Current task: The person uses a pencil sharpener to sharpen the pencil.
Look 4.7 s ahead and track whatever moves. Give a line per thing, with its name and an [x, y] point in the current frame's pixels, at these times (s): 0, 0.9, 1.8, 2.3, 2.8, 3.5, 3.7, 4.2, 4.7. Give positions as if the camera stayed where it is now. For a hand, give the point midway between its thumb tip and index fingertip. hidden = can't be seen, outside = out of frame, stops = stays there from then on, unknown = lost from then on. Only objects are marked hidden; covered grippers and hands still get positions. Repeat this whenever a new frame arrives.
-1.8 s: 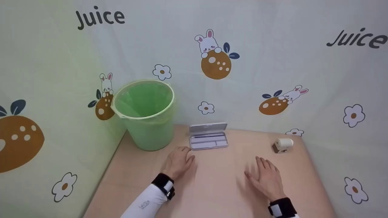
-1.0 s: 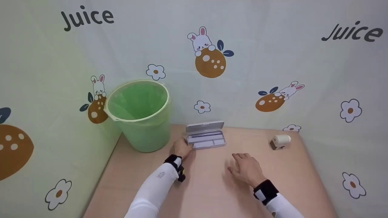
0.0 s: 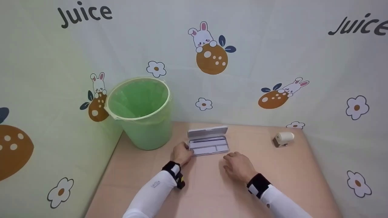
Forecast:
lavender pencil case: [209, 142] [212, 156] [212, 160] [212, 161] [213, 160] stops
dark blue pencil: [208, 140] [211, 154] [211, 157] [211, 160] [211, 162] [210, 158] [211, 158] stops
left hand: [188, 153] [190, 164] [188, 170] [189, 170] [189, 169] [188, 169] [191, 167] [208, 159] [207, 160]

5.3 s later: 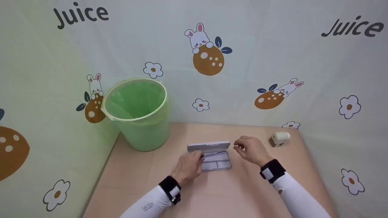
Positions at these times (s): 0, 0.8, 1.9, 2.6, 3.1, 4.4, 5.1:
dark blue pencil: [210, 155] [210, 155] [209, 156] [209, 157] [210, 159] [209, 171] [209, 172]
cream hand-crank pencil sharpener: [279, 139] [278, 137] [276, 141] [250, 146] [239, 157] [231, 175] [230, 176]
left hand: [201, 161] [199, 161] [198, 162] [199, 163] [200, 165] [199, 175] [199, 175]
right hand: [232, 149] [271, 137] [274, 142] [248, 148] [236, 159] [228, 177] [227, 176]

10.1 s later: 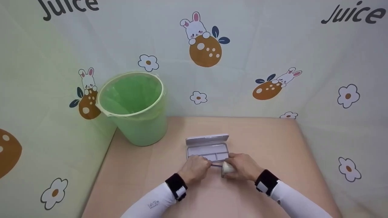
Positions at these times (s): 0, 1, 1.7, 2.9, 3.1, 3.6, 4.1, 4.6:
left hand: [205, 168] [230, 172] [229, 174] stops
right hand: [224, 172] [240, 176] [239, 176] [237, 185] [239, 183] [242, 173] [240, 163] [237, 179]

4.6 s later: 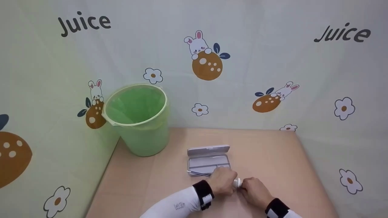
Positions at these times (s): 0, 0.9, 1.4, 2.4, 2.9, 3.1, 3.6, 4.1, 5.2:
right hand: [238, 192] [239, 200] [241, 200] [241, 196] [242, 178] [243, 178] [241, 187] [242, 190] [241, 200]

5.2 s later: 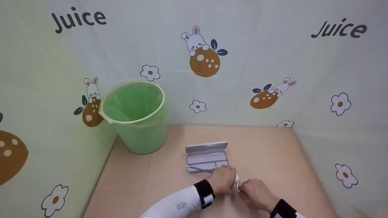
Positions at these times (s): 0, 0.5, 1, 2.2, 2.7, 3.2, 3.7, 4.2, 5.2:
right hand: [239, 195] [240, 193] [240, 178] [239, 185] [235, 191] [238, 196] [241, 193] [242, 189] [240, 182]

